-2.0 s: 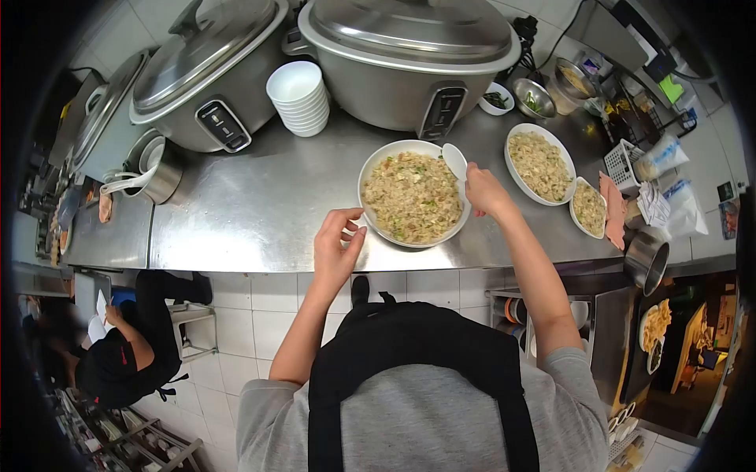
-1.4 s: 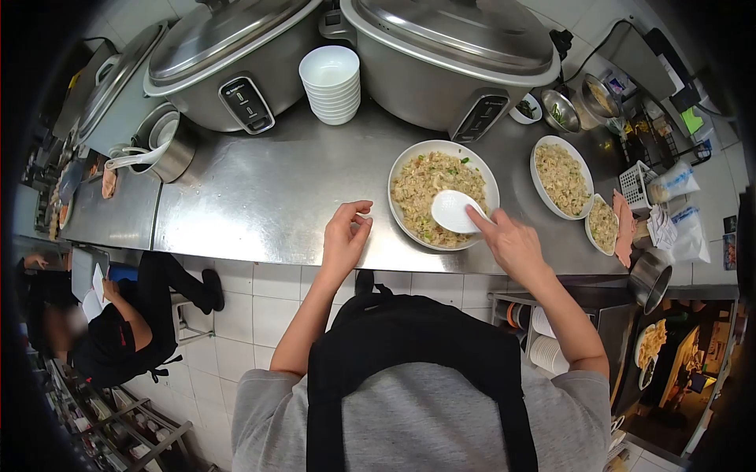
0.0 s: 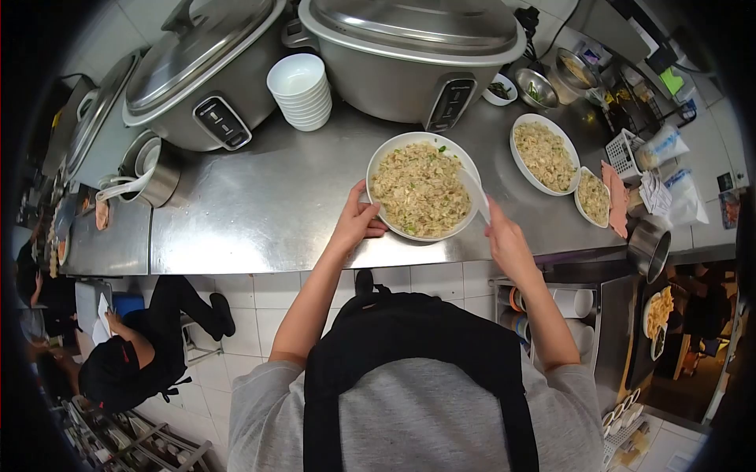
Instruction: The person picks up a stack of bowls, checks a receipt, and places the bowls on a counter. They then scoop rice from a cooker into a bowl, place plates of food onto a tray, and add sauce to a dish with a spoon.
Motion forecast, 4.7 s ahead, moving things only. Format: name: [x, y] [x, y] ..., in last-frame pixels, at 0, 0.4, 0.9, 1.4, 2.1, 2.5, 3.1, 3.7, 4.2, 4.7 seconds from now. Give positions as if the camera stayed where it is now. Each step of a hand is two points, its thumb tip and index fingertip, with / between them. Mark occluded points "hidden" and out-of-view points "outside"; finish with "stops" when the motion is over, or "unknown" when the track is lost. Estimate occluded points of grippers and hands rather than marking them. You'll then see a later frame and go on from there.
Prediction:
large white bowl of fried rice: [422, 188] [423, 187] [421, 187] [425, 188] [432, 188] [432, 185] [432, 185] [492, 256] [625, 366] [626, 378]
large white bowl of fried rice: [545, 155] [545, 155] [545, 155] [545, 155] [545, 155] [545, 155] [545, 155] [545, 155] [549, 157] [561, 177]
white rice paddle: [475, 195] [417, 184] [429, 214] [457, 153] [561, 155] [364, 165] [141, 180] hidden hidden hidden
left hand: [377, 205]/[366, 184] [377, 211]/[366, 189] [369, 213]/[361, 193] [379, 211]/[366, 190] [390, 214]/[371, 196] [385, 211]/[383, 193] [127, 179]/[120, 180] [402, 178]/[400, 169] [524, 161]/[516, 151] [524, 191]/[519, 168]
right hand: [492, 232]/[482, 201] [454, 210]/[436, 183] [470, 221]/[439, 208] [469, 168]/[458, 152] [565, 171]/[567, 161] [404, 200]/[398, 165] [492, 215]/[504, 197] [509, 284]/[505, 274] [600, 395]/[600, 390] [605, 403]/[599, 406]

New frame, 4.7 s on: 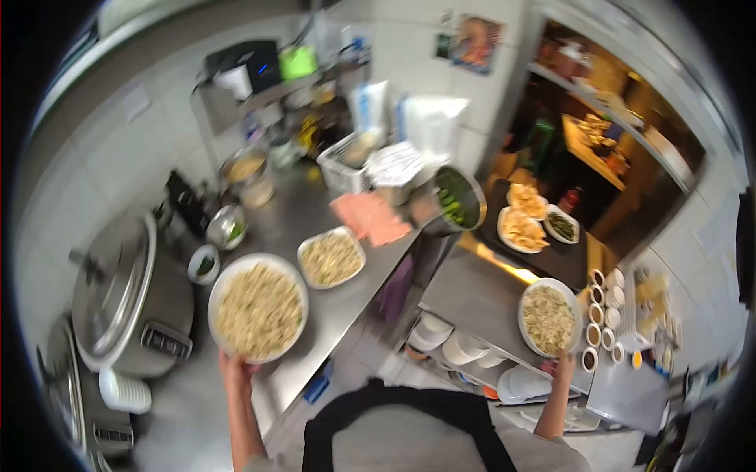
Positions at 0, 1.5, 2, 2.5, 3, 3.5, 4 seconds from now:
large white bowl of fried rice: [257, 308] [483, 280] stops
small white rice bowl: [110, 388] [110, 388] [110, 388] [109, 385] [164, 470] outside outside
steel rice cooker lid with dark handle: [112, 287] [112, 287] [112, 287] [109, 293] [103, 274] hidden hidden
left hand: [243, 353]/[233, 335] [346, 331]/[367, 308] [192, 423]/[171, 398] [103, 397]/[96, 393] outside outside outside
right hand: [561, 348]/[562, 350] [386, 372]/[368, 331] [253, 329]/[235, 314] [79, 277]/[76, 251] [67, 258]/[70, 235] unknown

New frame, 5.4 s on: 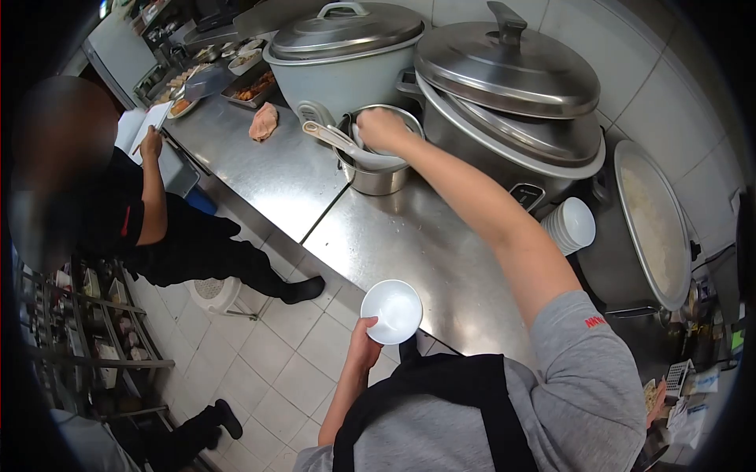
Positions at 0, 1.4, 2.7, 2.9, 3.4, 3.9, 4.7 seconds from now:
white rice paddle: hidden [449, 157] [646, 245] [649, 227] [646, 234] [649, 256] [657, 245]
small white rice bowl: [391, 312] [461, 317] [619, 231] [631, 229] [647, 230] [650, 200] [647, 204]
left hand: [373, 318]/[382, 304] [445, 324]/[448, 306] [602, 217]/[610, 210] [617, 216]/[623, 210] [636, 219]/[637, 210] [646, 196]/[641, 182] [647, 198]/[639, 184]
right hand: [363, 132]/[364, 130] [439, 176]/[440, 168] [662, 255]/[653, 235] [665, 243]/[658, 220] [660, 251]/[650, 228] [659, 269]/[652, 248] [664, 254]/[664, 241]

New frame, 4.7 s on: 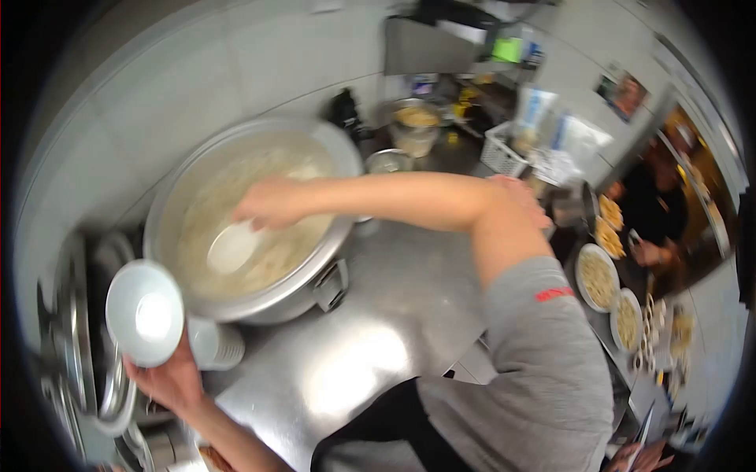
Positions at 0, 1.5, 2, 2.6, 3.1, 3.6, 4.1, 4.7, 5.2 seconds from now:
white rice paddle: [236, 244] [223, 184] [261, 227] [257, 206] [219, 163] [219, 191] [196, 162] [184, 194] [239, 250]
small white rice bowl: [145, 313] [198, 232] [176, 239] [177, 240] [197, 206] [206, 213] [211, 205] [186, 226] [156, 249]
left hand: [124, 350]/[130, 311] [175, 225]/[187, 218] [141, 240]/[167, 230] [140, 238]/[168, 224] [157, 209]/[189, 195] [168, 205]/[199, 193] [171, 201]/[206, 186] [146, 222]/[180, 205] [118, 256]/[150, 232]
right hand: [256, 229]/[240, 222] [245, 174]/[244, 173] [282, 208]/[266, 209] [286, 191]/[277, 194] [267, 167]/[234, 142] [268, 188]/[223, 171] [251, 168]/[208, 149] [237, 179]/[205, 164] [258, 231]/[239, 231]

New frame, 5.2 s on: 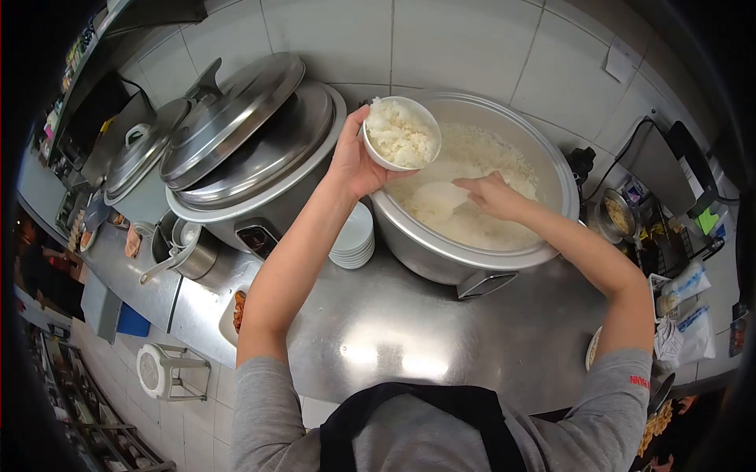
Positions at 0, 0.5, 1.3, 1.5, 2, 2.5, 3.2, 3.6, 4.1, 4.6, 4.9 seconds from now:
white rice paddle: [444, 196] [483, 217] [461, 131] [504, 121] [449, 146] [335, 207] [469, 145] [457, 188] [470, 230] [497, 133] [510, 124]
small white rice bowl: [400, 135] [419, 135] [447, 140] [449, 144] [414, 142] [297, 211] [270, 266] [339, 241] [369, 207] [459, 183] [458, 178]
left hand: [364, 107]/[401, 118] [387, 107]/[418, 120] [415, 108]/[448, 120] [412, 112]/[450, 121] [380, 134]/[404, 119] [249, 222]/[289, 183] [239, 250]/[285, 244] [292, 223]/[342, 219] [327, 177]/[382, 184] [420, 145]/[469, 177] [422, 137]/[468, 168]
right hand: [472, 198]/[456, 183] [518, 219]/[497, 213] [513, 178]/[487, 140] [525, 163]/[522, 119] [469, 209]/[474, 169] [392, 271]/[377, 220] [491, 170]/[487, 148] [479, 192]/[463, 176] [494, 232]/[474, 221] [538, 154]/[519, 118] [549, 182]/[530, 136]

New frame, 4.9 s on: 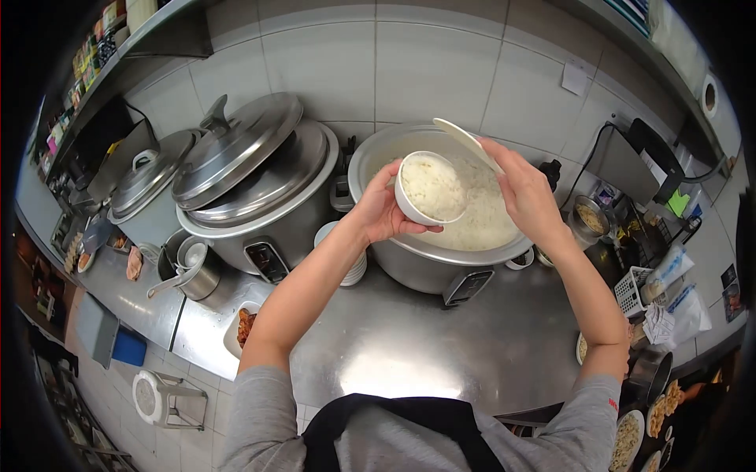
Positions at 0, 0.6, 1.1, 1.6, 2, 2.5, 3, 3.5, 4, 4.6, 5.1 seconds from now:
white rice paddle: [465, 142] [226, 205] [175, 276] [175, 276] [175, 276] [175, 276] [175, 276] hidden hidden hidden hidden
small white rice bowl: [431, 189] [229, 285] [181, 383] [206, 369] [232, 355] [314, 368] [345, 357] [402, 356] [570, 461] outside outside
steel rice cooker lid with dark handle: [236, 149] [236, 149] [236, 149] [325, 142] [421, 146] [436, 188] [449, 182] stops
square white dish of glazed chicken: [242, 328] [242, 328] [242, 328] [242, 328] [242, 328] [242, 328] [242, 328] [255, 333] [333, 329] [540, 407] [599, 419]
left hand: [401, 159]/[439, 181] [189, 285]/[226, 269] [159, 392]/[174, 371] unknown
right hand: [499, 181]/[478, 147] [246, 248]/[223, 221] [146, 209]/[147, 197] unknown

